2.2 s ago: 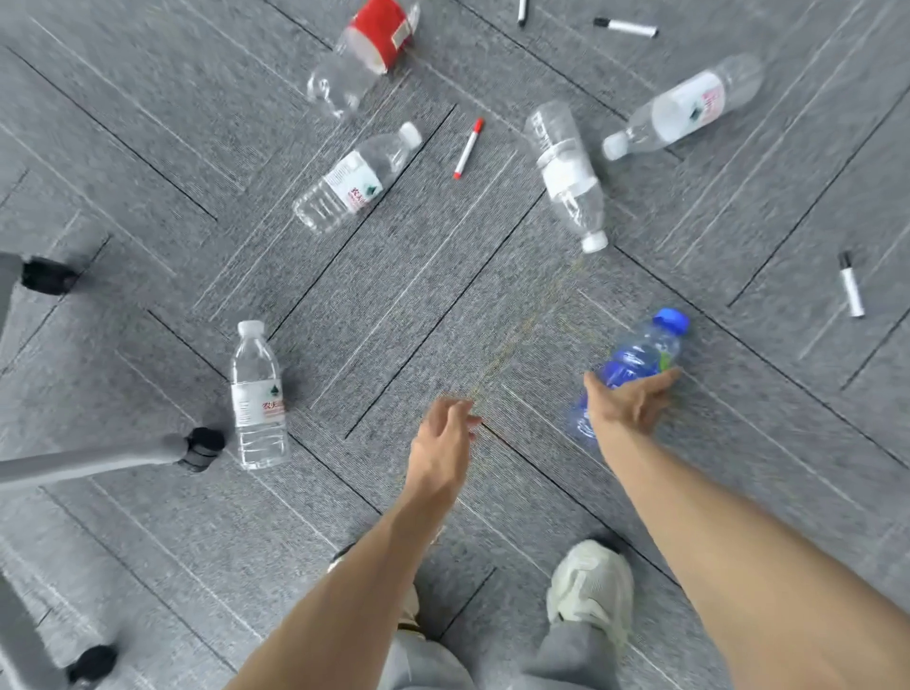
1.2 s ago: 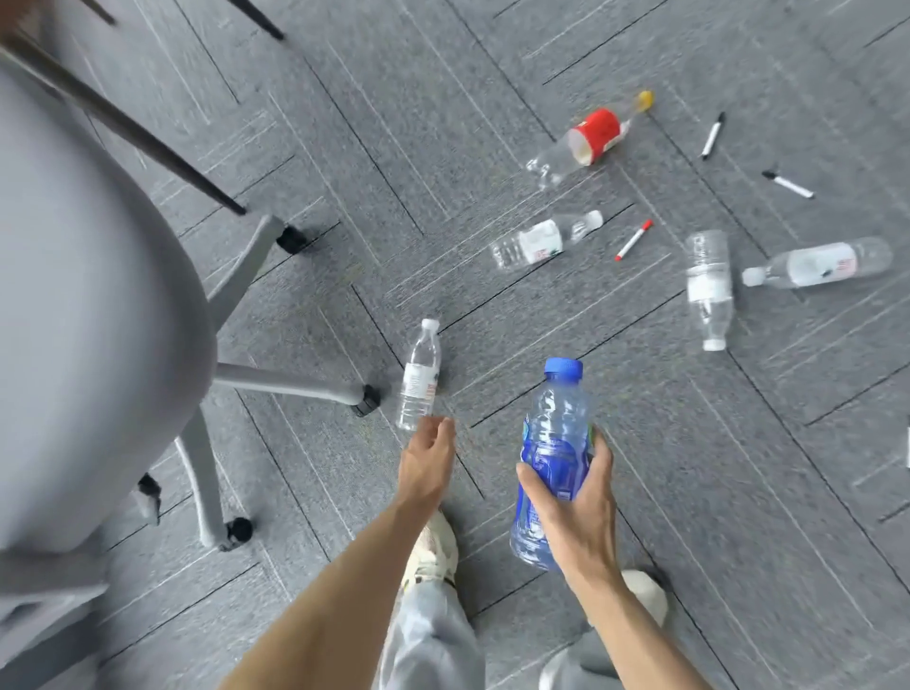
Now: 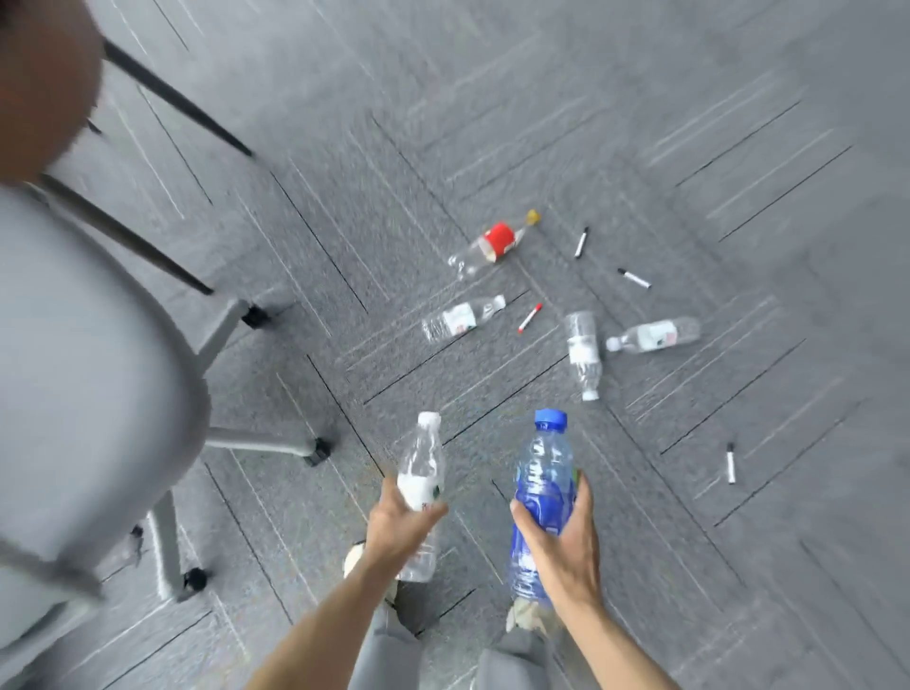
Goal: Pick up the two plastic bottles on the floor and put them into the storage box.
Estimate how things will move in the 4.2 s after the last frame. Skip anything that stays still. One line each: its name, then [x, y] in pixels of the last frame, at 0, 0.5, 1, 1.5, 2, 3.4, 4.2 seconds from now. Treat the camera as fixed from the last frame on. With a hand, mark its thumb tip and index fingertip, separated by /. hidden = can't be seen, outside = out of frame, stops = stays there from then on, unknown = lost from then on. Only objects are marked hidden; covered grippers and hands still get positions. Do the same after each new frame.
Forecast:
blue-labeled bottle with blue cap: [543, 505] [625, 584] outside hidden hidden outside outside
clear water bottle with white label: [419, 494] [423, 658] hidden hidden hidden outside outside
left hand: [449, 509]/[412, 483] [483, 667]/[411, 636] unknown
right hand: [508, 506]/[570, 470] outside/[696, 583] unknown

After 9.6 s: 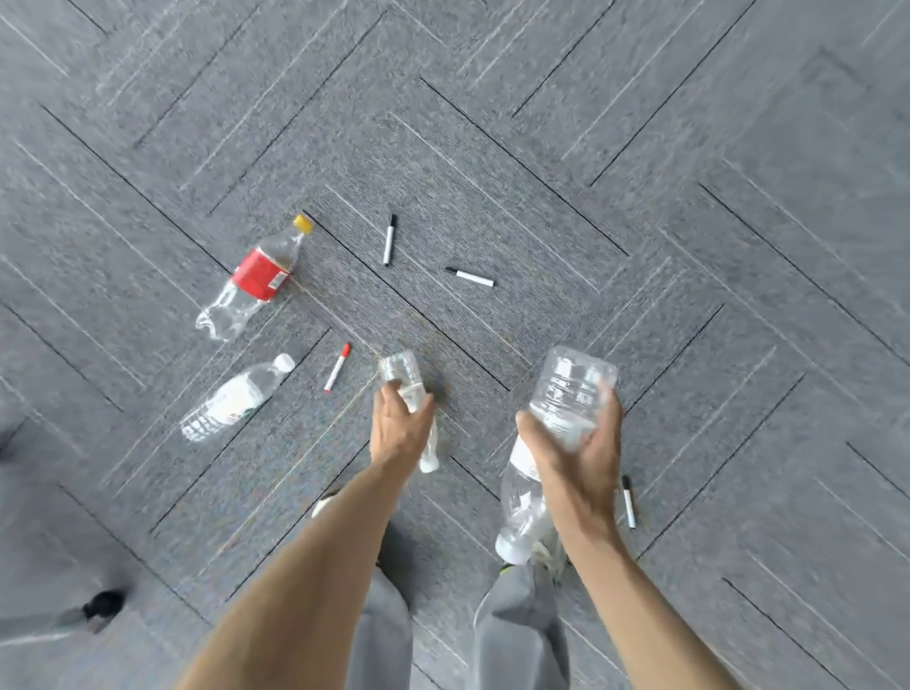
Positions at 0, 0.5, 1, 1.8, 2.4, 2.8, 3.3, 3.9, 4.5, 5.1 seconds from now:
clear water bottle with white label: [555, 448] [579, 437] [580, 425] hidden hidden hidden outside outside outside outside
clear water bottle with white label: [411, 407] [416, 401] [439, 395] hidden hidden hidden hidden outside outside outside
left hand: [432, 394]/[403, 383] [451, 401]/[394, 392] [479, 407]/[435, 359] unknown
right hand: [516, 414]/[594, 366] [551, 410]/[608, 372] [539, 381]/[646, 315] unknown

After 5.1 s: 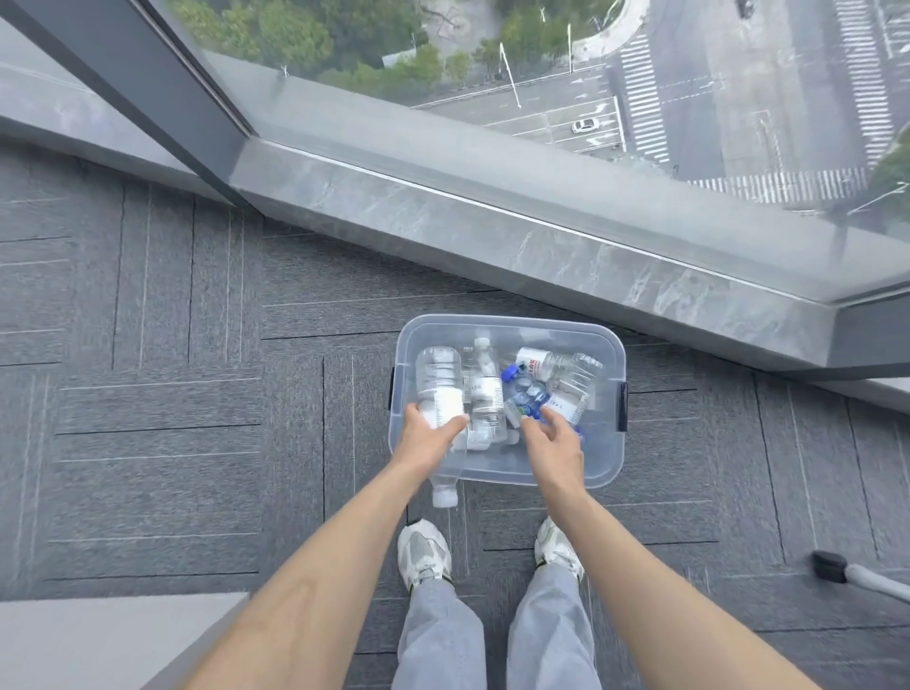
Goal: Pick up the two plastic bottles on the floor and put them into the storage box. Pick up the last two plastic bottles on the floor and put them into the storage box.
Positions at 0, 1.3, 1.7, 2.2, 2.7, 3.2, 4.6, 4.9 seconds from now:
clear water bottle with white label: [442, 418] [460, 419] [460, 419] hidden hidden hidden hidden hidden
left hand: [466, 413]/[417, 400] outside unknown
right hand: [526, 419]/[543, 408] outside unknown

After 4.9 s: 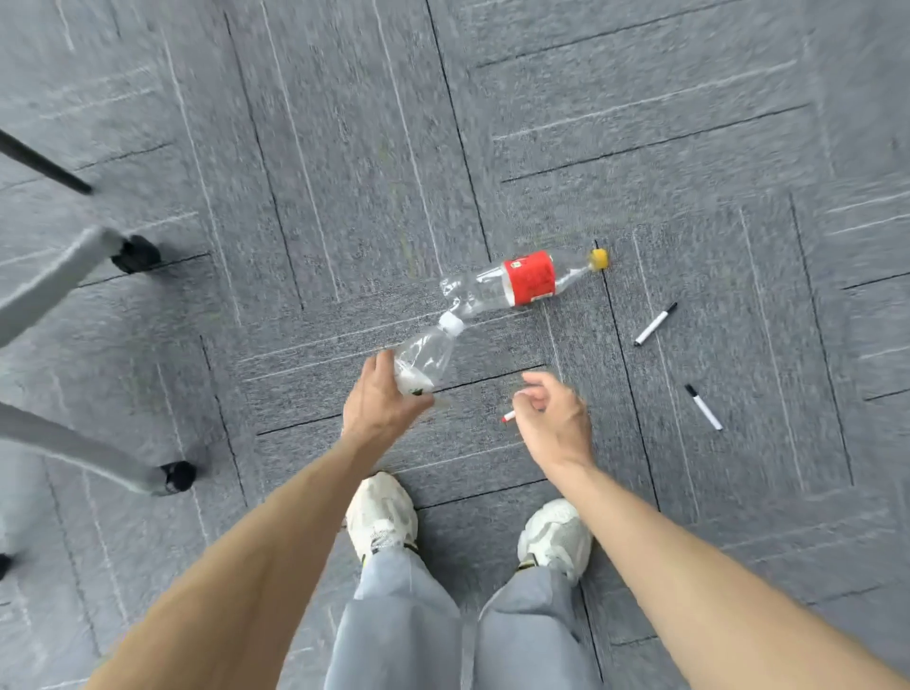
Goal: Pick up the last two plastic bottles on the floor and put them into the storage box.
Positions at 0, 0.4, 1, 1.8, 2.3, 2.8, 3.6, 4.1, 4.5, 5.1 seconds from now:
clear water bottle with white label: [409, 373] [342, 380] [359, 348] [211, 335] hidden hidden hidden hidden hidden outside
red-labeled bottle with yellow cap: [522, 280] [522, 280] [518, 277] [619, 317] hidden hidden hidden hidden hidden outside
left hand: [437, 397]/[397, 353] [370, 372]/[334, 359] [385, 343]/[349, 335] [293, 290]/[197, 278] unknown
right hand: [518, 395]/[517, 376] [470, 338]/[477, 310] [499, 302]/[499, 251] unknown

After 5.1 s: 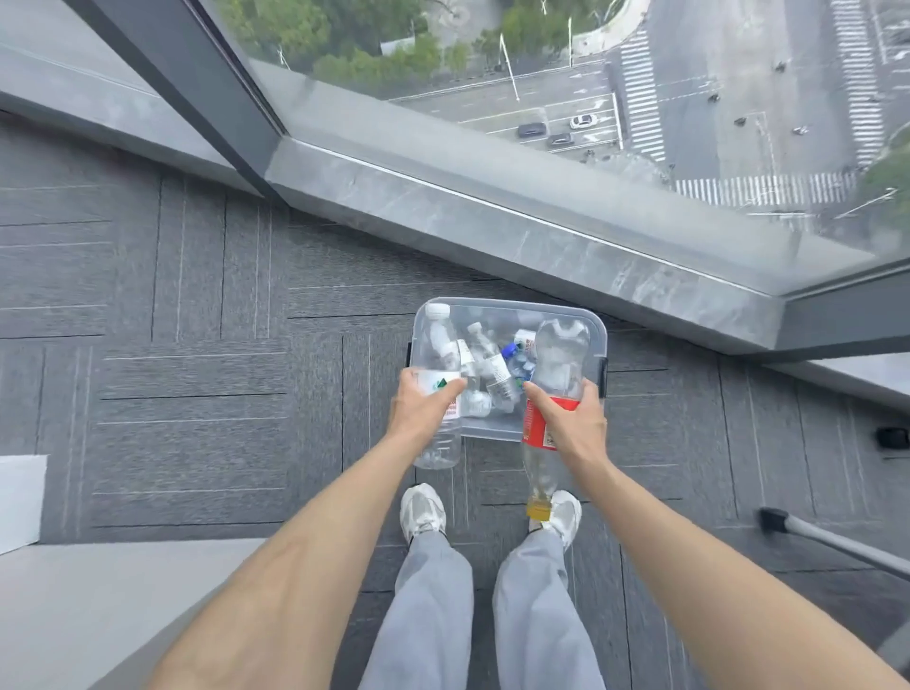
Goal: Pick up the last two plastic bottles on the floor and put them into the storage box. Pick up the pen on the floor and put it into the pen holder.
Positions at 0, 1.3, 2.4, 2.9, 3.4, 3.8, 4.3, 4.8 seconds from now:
clear water bottle with white label: [437, 387] [462, 373] [529, 389] hidden hidden hidden hidden hidden
red-labeled bottle with yellow cap: [552, 415] [510, 373] [510, 373] [510, 373] [510, 373] hidden hidden hidden
left hand: [466, 378]/[427, 373] [487, 375]/[455, 361] [559, 401]/[568, 389] outside unknown
right hand: [524, 380]/[564, 378] [522, 386]/[533, 370] [719, 416]/[704, 397] outside unknown

